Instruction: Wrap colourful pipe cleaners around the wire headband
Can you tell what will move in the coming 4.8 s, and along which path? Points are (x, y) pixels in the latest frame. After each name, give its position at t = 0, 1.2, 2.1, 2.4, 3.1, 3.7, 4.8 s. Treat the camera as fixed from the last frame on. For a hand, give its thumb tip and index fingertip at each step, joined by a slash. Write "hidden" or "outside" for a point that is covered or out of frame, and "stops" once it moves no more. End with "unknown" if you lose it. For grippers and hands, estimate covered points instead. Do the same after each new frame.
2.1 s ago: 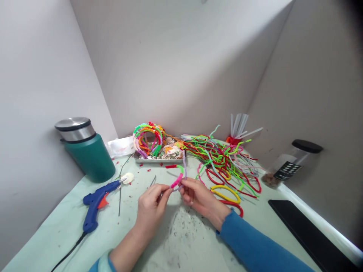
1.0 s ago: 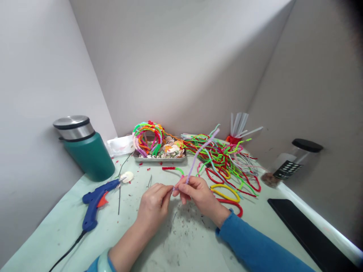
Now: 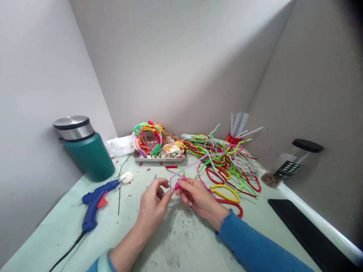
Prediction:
wire headband with red, green and pink wrapping: (182, 178) (183, 176) (172, 171) (169, 170) (164, 169) (165, 169) (179, 177)
lavender pipe cleaner: (179, 173) (180, 170) (177, 180) (176, 182) (176, 182) (181, 179) (172, 175)
left hand: (171, 190)/(169, 186) (174, 192)/(177, 196) (164, 185)/(167, 184) (162, 185)/(165, 183) (161, 183)/(163, 182) (163, 184)/(165, 182) (172, 189)/(171, 203)
right hand: (179, 180)/(178, 189) (181, 179)/(179, 186) (176, 188)/(176, 196) (177, 191)/(174, 194) (179, 186)/(178, 191) (183, 185)/(179, 181) (176, 183)/(177, 190)

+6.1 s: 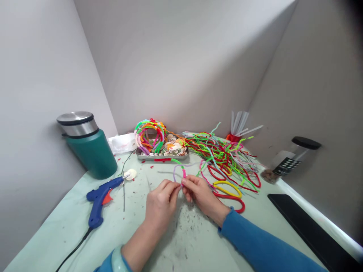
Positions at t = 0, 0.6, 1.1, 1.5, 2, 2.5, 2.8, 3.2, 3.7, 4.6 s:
wire headband with red, green and pink wrapping: (184, 172) (186, 172) (180, 168) (176, 167) (176, 165) (177, 165) (174, 164) (181, 168) (189, 171) (189, 171)
lavender pipe cleaner: (175, 171) (183, 172) (181, 178) (182, 180) (185, 176) (187, 178) (188, 182) (189, 176) (196, 167) (179, 170)
left hand: (177, 188)/(180, 187) (178, 188)/(183, 189) (176, 183)/(178, 182) (173, 180)/(175, 184) (173, 179)/(177, 179) (173, 180)/(177, 180) (171, 178)/(175, 178) (174, 183)/(179, 183) (184, 191)/(185, 199) (179, 185)/(177, 190)
right hand: (183, 180)/(184, 187) (185, 178)/(185, 187) (181, 188)/(180, 190) (184, 187)/(180, 188) (188, 180)/(188, 167) (194, 171)/(192, 170) (193, 172)/(189, 178) (190, 182)/(188, 194) (194, 170)/(184, 178) (183, 178)/(186, 185)

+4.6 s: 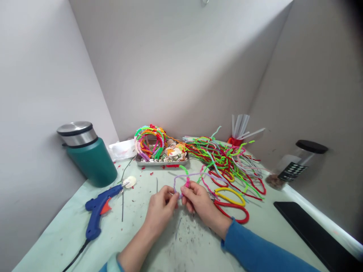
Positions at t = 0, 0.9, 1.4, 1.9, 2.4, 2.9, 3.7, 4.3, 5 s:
wire headband with red, green and pink wrapping: (188, 179) (190, 179) (180, 174) (181, 175) (186, 178) (177, 174) (187, 181) (188, 179) (183, 174)
lavender pipe cleaner: (178, 178) (182, 178) (177, 188) (178, 189) (181, 197) (188, 196) (175, 182) (177, 184) (180, 187)
left hand: (177, 193)/(176, 198) (178, 197)/(185, 193) (173, 191)/(176, 189) (173, 191)/(176, 192) (175, 195)/(180, 195) (171, 188)/(173, 199) (175, 192)/(176, 196) (178, 196)/(182, 201) (174, 192)/(179, 191)
right hand: (182, 187)/(185, 194) (186, 183)/(186, 190) (181, 191)/(176, 192) (184, 196)/(179, 196) (184, 201)/(178, 193) (180, 196)/(175, 198) (181, 188)/(185, 198) (183, 185)/(185, 196) (183, 194)/(182, 197)

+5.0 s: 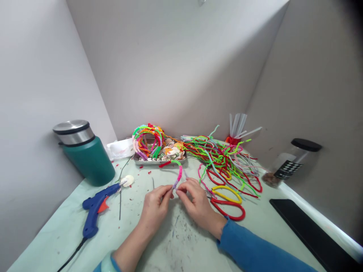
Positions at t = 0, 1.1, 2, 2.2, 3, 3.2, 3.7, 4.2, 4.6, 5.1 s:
lavender pipe cleaner: (177, 185) (183, 187) (190, 194) (184, 184) (177, 179) (178, 182) (178, 182) (180, 188) (187, 187) (178, 175)
left hand: (171, 190)/(177, 189) (169, 190)/(173, 193) (176, 194)/(175, 207) (174, 192)/(174, 208) (176, 195)/(181, 195) (178, 198)/(183, 198) (174, 193)/(179, 194) (168, 190)/(172, 189) (171, 194)/(175, 192) (173, 192)/(173, 202)
right hand: (180, 192)/(179, 194) (174, 219)/(169, 215) (180, 186)/(182, 194) (180, 186)/(182, 193) (182, 183)/(184, 192) (182, 182)/(183, 191) (181, 185)/(178, 181) (185, 181)/(184, 189) (187, 182)/(185, 190) (182, 184)/(183, 191)

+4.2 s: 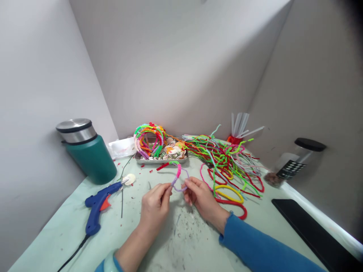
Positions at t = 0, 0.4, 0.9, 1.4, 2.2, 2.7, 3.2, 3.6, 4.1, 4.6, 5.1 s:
wire headband with red, green and pink wrapping: (179, 171) (180, 176) (180, 177) (185, 178) (188, 174) (188, 174) (180, 170) (187, 173) (181, 174) (180, 175) (185, 178)
lavender pipe cleaner: (181, 187) (188, 186) (179, 174) (183, 177) (183, 171) (182, 175) (176, 179) (182, 186) (187, 184) (176, 174) (177, 175)
left hand: (170, 189)/(174, 188) (172, 193)/(176, 191) (174, 191)/(174, 201) (177, 193)/(177, 207) (177, 196)/(185, 190) (178, 196)/(183, 192) (174, 190)/(178, 192) (177, 192)/(181, 194) (173, 192)/(178, 191) (175, 191)/(177, 196) (176, 193)/(176, 206)
right hand: (186, 180)/(185, 188) (188, 181)/(186, 189) (184, 183)/(184, 190) (181, 183)/(184, 192) (187, 178)/(186, 187) (185, 180)/(186, 188) (186, 180)/(184, 191) (183, 182)/(183, 191) (184, 183)/(184, 190) (183, 183)/(184, 194) (181, 184)/(182, 194)

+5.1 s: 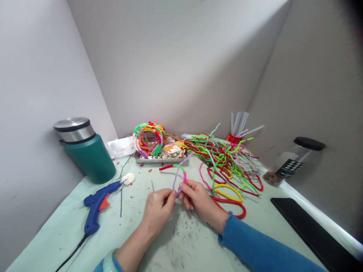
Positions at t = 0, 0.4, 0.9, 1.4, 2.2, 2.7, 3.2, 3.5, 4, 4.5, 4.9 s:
wire headband with red, green and pink wrapping: (185, 177) (188, 174) (188, 173) (187, 173) (181, 170) (181, 174) (180, 173) (183, 175) (186, 176) (186, 175) (179, 169)
lavender pipe cleaner: (176, 175) (182, 178) (175, 178) (178, 184) (177, 184) (182, 190) (174, 181) (170, 182) (182, 176) (172, 179) (175, 188)
left hand: (176, 192)/(176, 205) (175, 193)/(180, 187) (175, 193)/(180, 187) (176, 192)/(180, 194) (172, 191)/(175, 188) (173, 191)/(175, 189) (171, 189)/(172, 200) (172, 189)/(173, 201) (174, 191)/(176, 190) (175, 193)/(180, 186) (173, 189)/(177, 191)
right hand: (180, 183)/(181, 194) (187, 177)/(185, 186) (185, 179)/(184, 186) (185, 179)/(182, 187) (181, 192)/(179, 196) (181, 195)/(179, 195) (183, 181)/(179, 191) (178, 187)/(180, 197) (182, 183)/(183, 190) (182, 184)/(183, 191) (179, 187)/(177, 188)

